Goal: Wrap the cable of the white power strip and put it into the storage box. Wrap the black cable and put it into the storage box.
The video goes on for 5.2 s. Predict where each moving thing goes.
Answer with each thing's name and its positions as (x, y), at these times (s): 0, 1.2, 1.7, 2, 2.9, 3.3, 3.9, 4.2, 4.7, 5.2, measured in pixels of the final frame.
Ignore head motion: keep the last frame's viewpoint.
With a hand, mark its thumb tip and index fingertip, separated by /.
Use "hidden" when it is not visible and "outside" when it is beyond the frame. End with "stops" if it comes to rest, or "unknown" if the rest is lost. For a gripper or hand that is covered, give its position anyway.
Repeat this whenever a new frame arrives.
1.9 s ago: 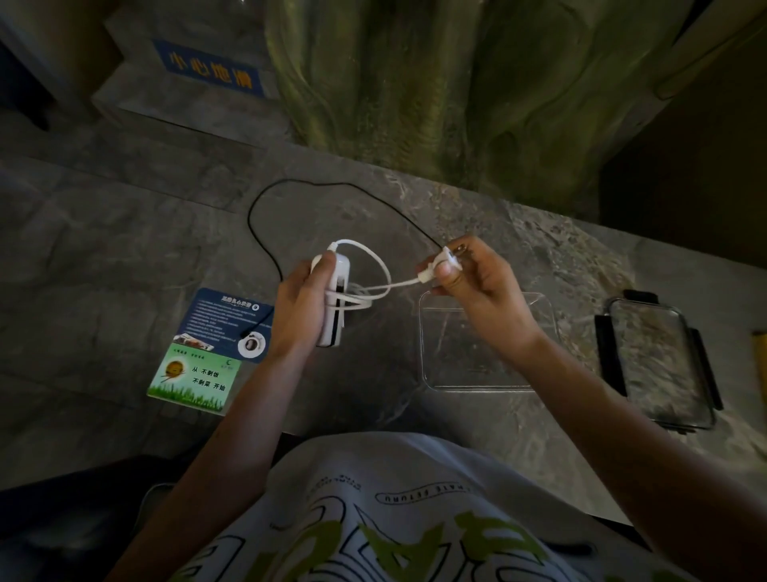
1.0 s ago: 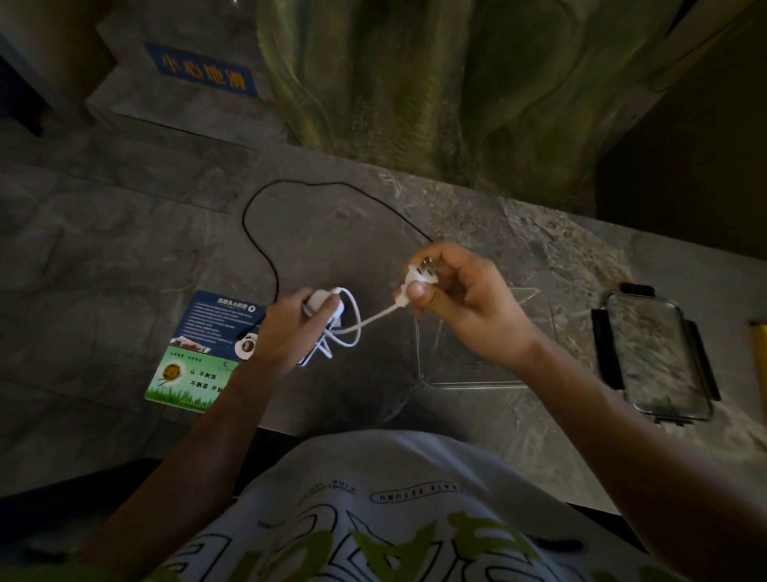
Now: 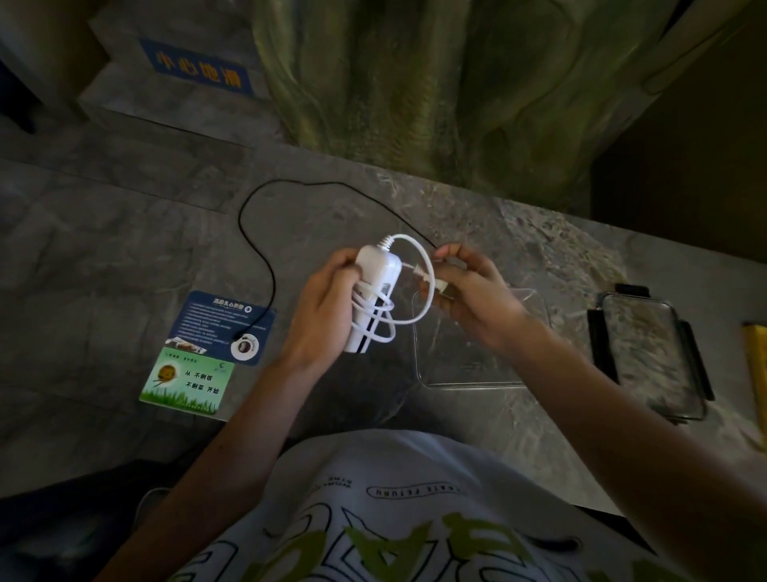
white power strip with cord: (372, 298) (464, 327) (473, 323) (469, 326) (447, 323) (439, 325) stops
left hand: (352, 270)/(376, 263) (492, 344)/(473, 297) (468, 321)/(475, 319) (470, 338)/(464, 311) (416, 343)/(414, 331) (416, 342)/(416, 329) (416, 342)/(417, 330) (419, 338)/(421, 331) (416, 342)/(414, 330) (414, 345)/(414, 333)
right hand: (430, 269)/(434, 258) (492, 310)/(468, 321) (503, 308)/(480, 311) (500, 316)/(485, 313) (463, 317)/(463, 311) (452, 320)/(450, 316) (466, 327)/(468, 321) (502, 294)/(501, 289) (447, 280)/(458, 277) (440, 272)/(442, 274)

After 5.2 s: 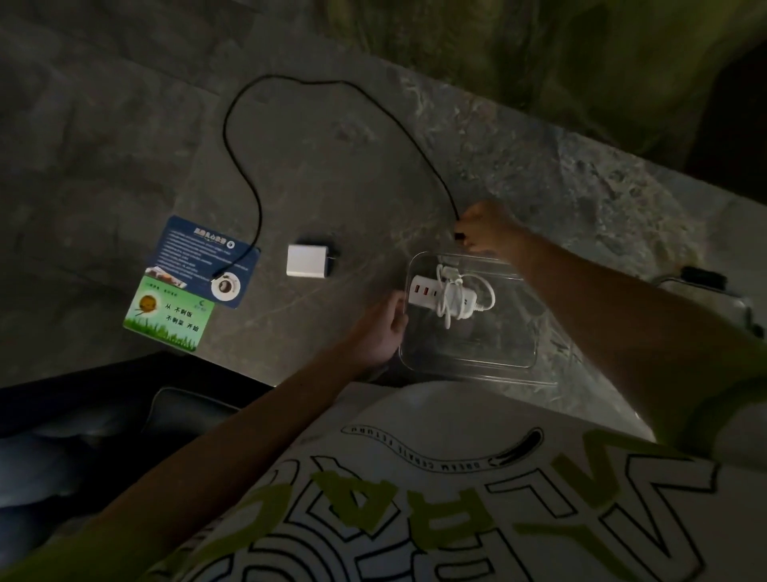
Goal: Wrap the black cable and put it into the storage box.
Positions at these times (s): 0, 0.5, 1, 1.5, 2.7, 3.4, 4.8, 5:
black cable: (294, 79) (289, 99) (276, 120) (247, 169) (320, 233) (310, 231) (227, 131) (269, 186)
left hand: (404, 316)/(409, 299) (401, 264)/(407, 270) (359, 288)/(366, 299) (260, 378)/(281, 363) (214, 293)/(260, 277) (97, 252)/(167, 191) (142, 198)/(160, 134) (233, 262)/(260, 228)
right hand: (456, 228)/(456, 232) (444, 239)/(448, 237) (388, 267)/(401, 243) (331, 278)/(333, 277) (253, 308)/(262, 311) (278, 296)/(272, 332) (285, 291)/(292, 310) (280, 283)/(305, 303)

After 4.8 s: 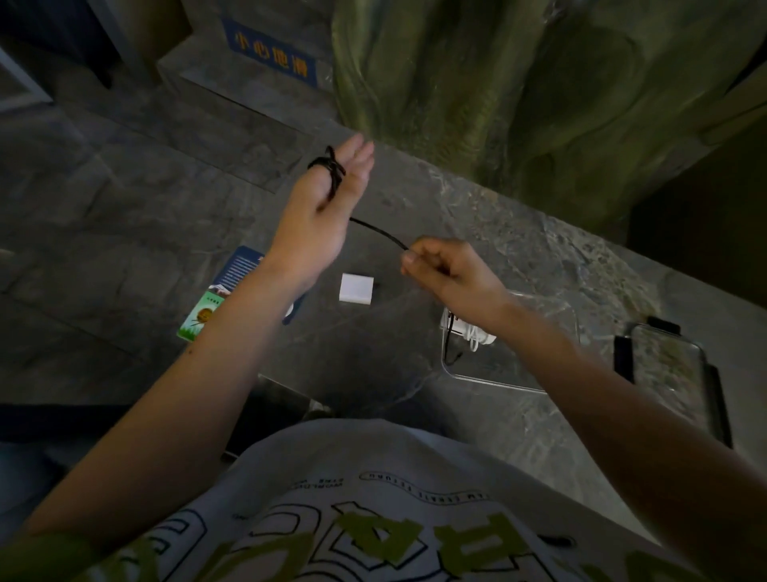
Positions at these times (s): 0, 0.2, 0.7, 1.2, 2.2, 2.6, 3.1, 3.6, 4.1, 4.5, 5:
black cable: (332, 175) (356, 216) (403, 266) (360, 192) (344, 196) (394, 251) (412, 274) (420, 284) (416, 296) (424, 307) (427, 311)
left hand: (361, 169)/(359, 144) (379, 230)/(388, 217) (427, 256)/(456, 269) (392, 210)/(390, 181) (376, 197)/(376, 174) (416, 238)/(412, 285) (413, 222)/(412, 294) (425, 243)/(425, 295) (409, 244)/(406, 317) (419, 253)/(411, 310) (425, 265)/(417, 302)
right hand: (406, 257)/(406, 275) (412, 245)/(422, 265) (422, 228)/(432, 253) (431, 248)/(431, 269) (417, 258)/(416, 276) (429, 248)/(429, 251) (425, 237)/(424, 233) (426, 245)/(421, 254) (418, 251)/(421, 259) (425, 249)/(427, 260) (437, 247)/(436, 266)

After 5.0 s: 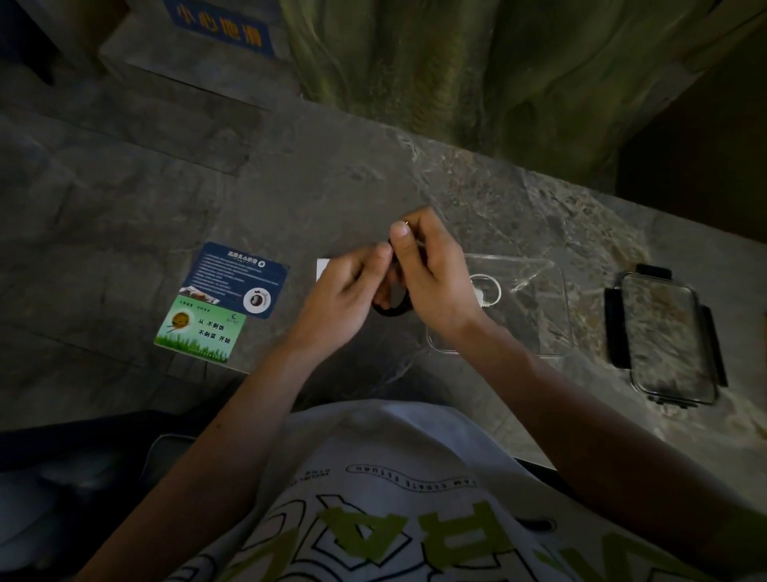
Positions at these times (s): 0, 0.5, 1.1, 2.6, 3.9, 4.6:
black cable: (393, 294) (386, 285) (378, 270) (427, 231) (484, 257) (529, 279)
left hand: (384, 246)/(382, 286) (379, 249)/(394, 247) (358, 235)/(378, 224) (414, 224)/(432, 230) (475, 243)/(473, 236) (492, 260)/(489, 270)
right hand: (395, 225)/(397, 245) (394, 220)/(396, 232) (387, 249)/(393, 230) (430, 237)/(435, 224) (502, 251)/(501, 250) (521, 279)/(522, 269)

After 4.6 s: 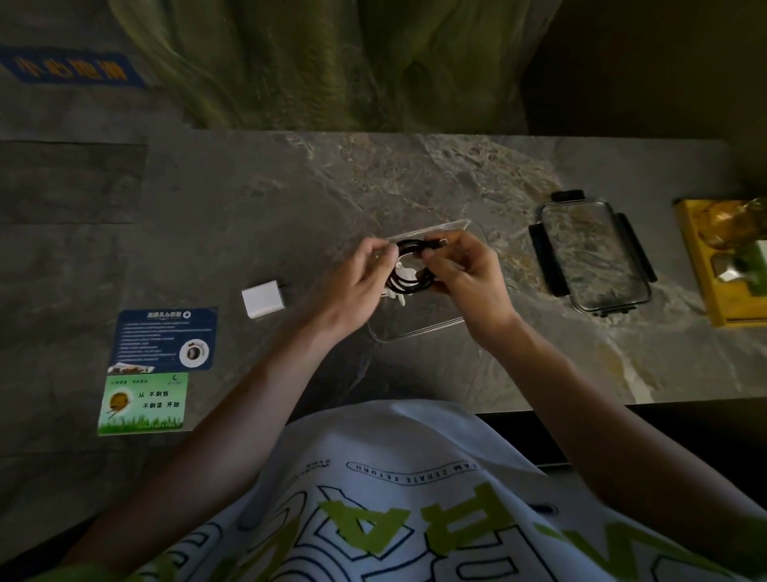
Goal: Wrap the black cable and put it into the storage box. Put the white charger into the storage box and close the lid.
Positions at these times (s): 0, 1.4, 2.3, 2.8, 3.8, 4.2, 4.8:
black cable: (411, 265) (447, 259) (449, 260) (445, 275) stops
white charger: (262, 299) (262, 299) (262, 299) (262, 299) (288, 304) (380, 279) (380, 320)
clear plastic storage box: (431, 281) (431, 281) (431, 281) (426, 281) (411, 295) stops
left hand: (393, 247)/(396, 255) (371, 316)/(359, 280) (374, 315)/(363, 279) (376, 317)/(354, 281) (296, 313)/(286, 289) (378, 298)/(385, 254) (374, 326)/(380, 311)
right hand: (427, 255)/(425, 245) (463, 256)/(459, 244) (460, 262)/(470, 236) (484, 276)/(491, 244) (502, 306)/(486, 281) stops

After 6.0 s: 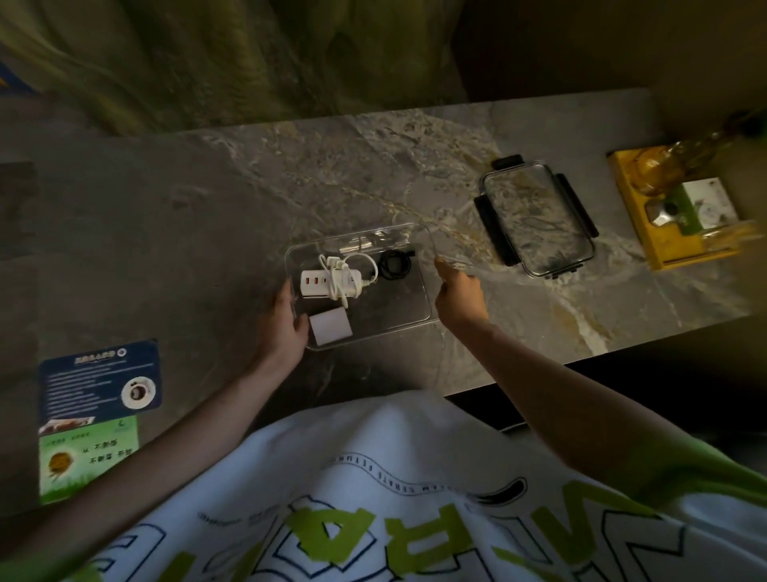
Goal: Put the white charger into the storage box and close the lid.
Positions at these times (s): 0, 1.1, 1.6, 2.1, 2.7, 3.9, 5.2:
clear lid with black latches: (536, 218) (536, 218) (541, 220) (541, 218) (535, 226) (546, 202) (412, 249)
left hand: (304, 314)/(289, 275) (523, 217)/(507, 181) (541, 207)/(529, 167) (535, 207)/(524, 155) (536, 204)/(501, 185) (543, 147)/(464, 149) (344, 265)/(325, 249)
right hand: (447, 292)/(436, 261) (562, 255)/(587, 227) (573, 262)/(581, 258) (578, 260)/(585, 251) (587, 264)/(595, 254) (637, 182)/(612, 215) (495, 251)/(503, 227)

